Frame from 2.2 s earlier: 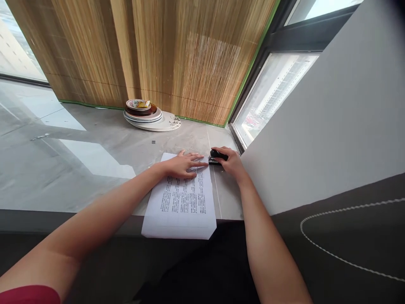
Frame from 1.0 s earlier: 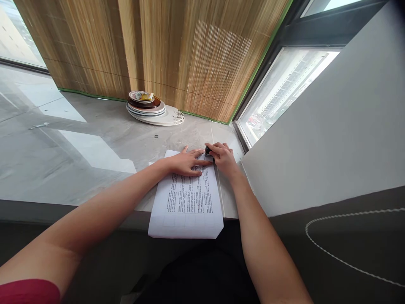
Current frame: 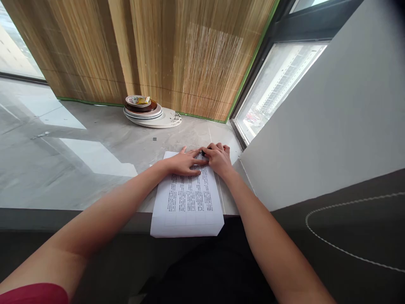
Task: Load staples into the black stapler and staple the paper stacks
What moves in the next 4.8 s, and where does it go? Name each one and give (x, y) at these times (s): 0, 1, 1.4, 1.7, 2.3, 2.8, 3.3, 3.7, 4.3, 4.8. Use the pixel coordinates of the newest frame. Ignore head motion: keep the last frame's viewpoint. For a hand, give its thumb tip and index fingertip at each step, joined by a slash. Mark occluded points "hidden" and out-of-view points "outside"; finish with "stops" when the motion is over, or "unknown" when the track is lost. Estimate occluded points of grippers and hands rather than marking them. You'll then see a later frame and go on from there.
black stapler: (205, 155) (214, 146) (193, 157) (197, 157) (202, 159) (200, 157) (192, 147) (190, 146) (200, 163) (204, 164)
stack of printed paper: (188, 195) (196, 189) (199, 188) stops
small strip of staples: hidden hidden hidden hidden hidden hidden hidden hidden (184, 138) (197, 142)
left hand: (200, 174)/(209, 165) (191, 156)/(198, 150) (181, 146)/(183, 138) (184, 145)/(187, 139) (185, 140)/(188, 139) (177, 135)/(185, 137) (175, 129)/(188, 133) (171, 131)/(181, 131) (182, 135)/(184, 129) (196, 149)/(192, 140)
right hand: (207, 154)/(199, 150) (211, 150)/(213, 147) (192, 161)/(193, 158) (193, 163)/(194, 154) (213, 162)/(206, 157) (199, 160)/(199, 152) (198, 153)/(188, 151) (201, 151)/(192, 145) (197, 152)/(202, 150) (195, 147)/(191, 149)

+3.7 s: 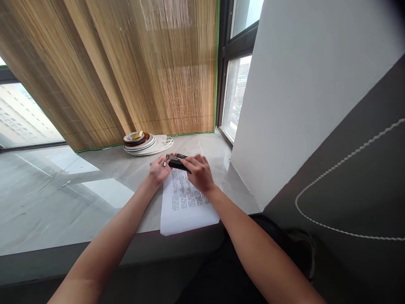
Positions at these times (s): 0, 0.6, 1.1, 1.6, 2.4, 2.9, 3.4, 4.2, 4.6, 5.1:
black stapler: (179, 163) (189, 176) (188, 176) (188, 176) (187, 175) (188, 168) (193, 166) stops
small strip of staples: (151, 164) (151, 164) (151, 164) hidden hidden (164, 155) (169, 157) (179, 161) (180, 162) hidden
small strip of staples: hidden (170, 158) (179, 160) (214, 159) (214, 159) (214, 159) (214, 159) hidden hidden hidden
left hand: (164, 154)/(172, 152) (171, 156)/(171, 150) (180, 165)/(178, 158) (158, 167)/(160, 164) (158, 164)/(160, 162) (165, 156)/(162, 153) (173, 157)/(169, 152) (180, 164)/(178, 160) (181, 164)/(179, 161) (183, 167)/(182, 163)
right hand: (189, 165)/(180, 162) (186, 167)/(190, 164) (180, 164)/(177, 166) (218, 161)/(212, 160) (181, 179)/(181, 164) (186, 171)/(185, 164) (191, 170)/(190, 163) stops

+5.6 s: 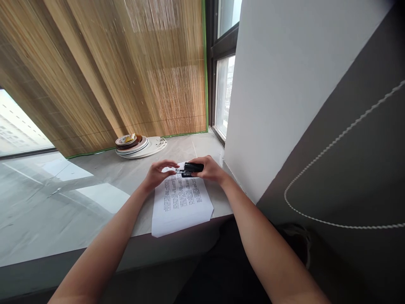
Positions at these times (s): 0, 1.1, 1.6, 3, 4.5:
black stapler: (192, 170) (205, 164) (202, 164) (198, 164) (184, 172)
stack of printed paper: (181, 199) (175, 208) (179, 211) (184, 210) (158, 216)
left hand: (178, 173)/(178, 166) (186, 182)/(193, 171) (191, 185)/(198, 175) (193, 187)/(199, 176) (166, 167)/(171, 164)
right hand: (192, 175)/(185, 167) (206, 167)/(200, 160) (197, 167)/(193, 159) (195, 165)/(190, 161) (186, 177)/(186, 173)

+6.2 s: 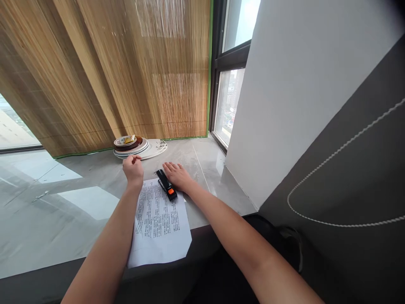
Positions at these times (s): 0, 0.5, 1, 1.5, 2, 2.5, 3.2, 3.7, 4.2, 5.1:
black stapler: (166, 185) (166, 185) (192, 175) (187, 177) (187, 178) (191, 181) (185, 179) (184, 177) (187, 171) (185, 174)
stack of printed paper: (159, 221) (181, 210) (185, 212) (191, 209) (186, 213) stops
left hand: (138, 162)/(141, 159) (173, 171)/(178, 171) (184, 178)/(187, 172) (173, 174)/(180, 171) (175, 174)/(182, 170) (173, 169)/(179, 168) (162, 167)/(167, 165) (149, 173)/(154, 172) (163, 160)/(170, 161) (157, 160)/(164, 158)
right hand: (166, 174)/(162, 165) (194, 168)/(190, 166) (188, 176)/(189, 170) (185, 180)/(180, 173) (184, 183)/(184, 174) (197, 183)/(191, 177) (188, 187)/(180, 178) (185, 185)/(179, 176) (189, 176)/(180, 167) (188, 181)/(181, 168)

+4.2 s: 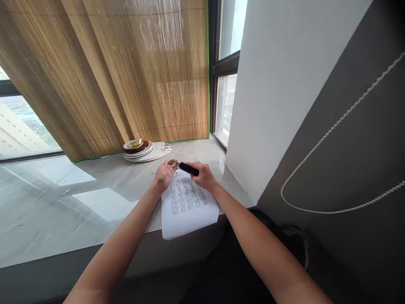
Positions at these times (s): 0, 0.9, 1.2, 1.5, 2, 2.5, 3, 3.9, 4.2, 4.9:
black stapler: (189, 169) (187, 172) (184, 180) (184, 180) (184, 180) (184, 180) (183, 178) (191, 171) stops
left hand: (168, 160)/(174, 161) (162, 160)/(168, 158) (160, 155)/(172, 154) (164, 155)/(180, 157) (157, 168)/(157, 164) (159, 174)/(160, 171) (170, 163)/(168, 161) (178, 168)/(176, 165) (178, 167)/(175, 165) (180, 172)/(179, 167)
right hand: (192, 174)/(183, 166) (191, 179)/(184, 167) (180, 175)/(180, 165) (175, 171)/(169, 168) (214, 161)/(211, 158) (209, 161)/(207, 161) (183, 183)/(181, 172) (190, 174)/(188, 166) stops

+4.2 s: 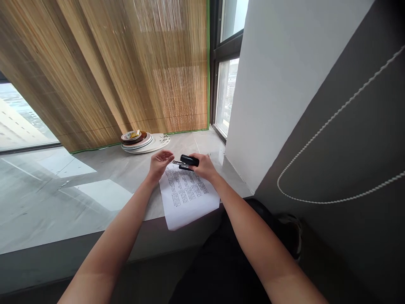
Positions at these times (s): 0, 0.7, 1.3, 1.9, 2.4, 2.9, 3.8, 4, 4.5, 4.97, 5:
black stapler: (189, 162) (189, 163) (191, 164) (193, 162) (197, 160) (196, 164) (196, 162) (196, 162) (196, 162) (202, 164) (200, 165)
left hand: (177, 158)/(173, 156) (179, 163)/(178, 158) (181, 168)/(182, 164) (179, 166)/(179, 161) (179, 165)/(179, 162) (182, 168)/(182, 165) (182, 164)/(181, 161) (183, 165)/(183, 160) (183, 166)/(183, 166) (186, 169)/(184, 166) (186, 169)/(184, 166)
right hand: (189, 166)/(186, 159) (189, 167)/(185, 160) (190, 168)/(185, 161) (190, 167)/(186, 159) (193, 165)/(190, 156) (194, 168)/(189, 161) (194, 167)/(190, 160) (194, 167)/(190, 160) (194, 167)/(189, 160) (199, 169)/(194, 161) (198, 170)/(193, 162)

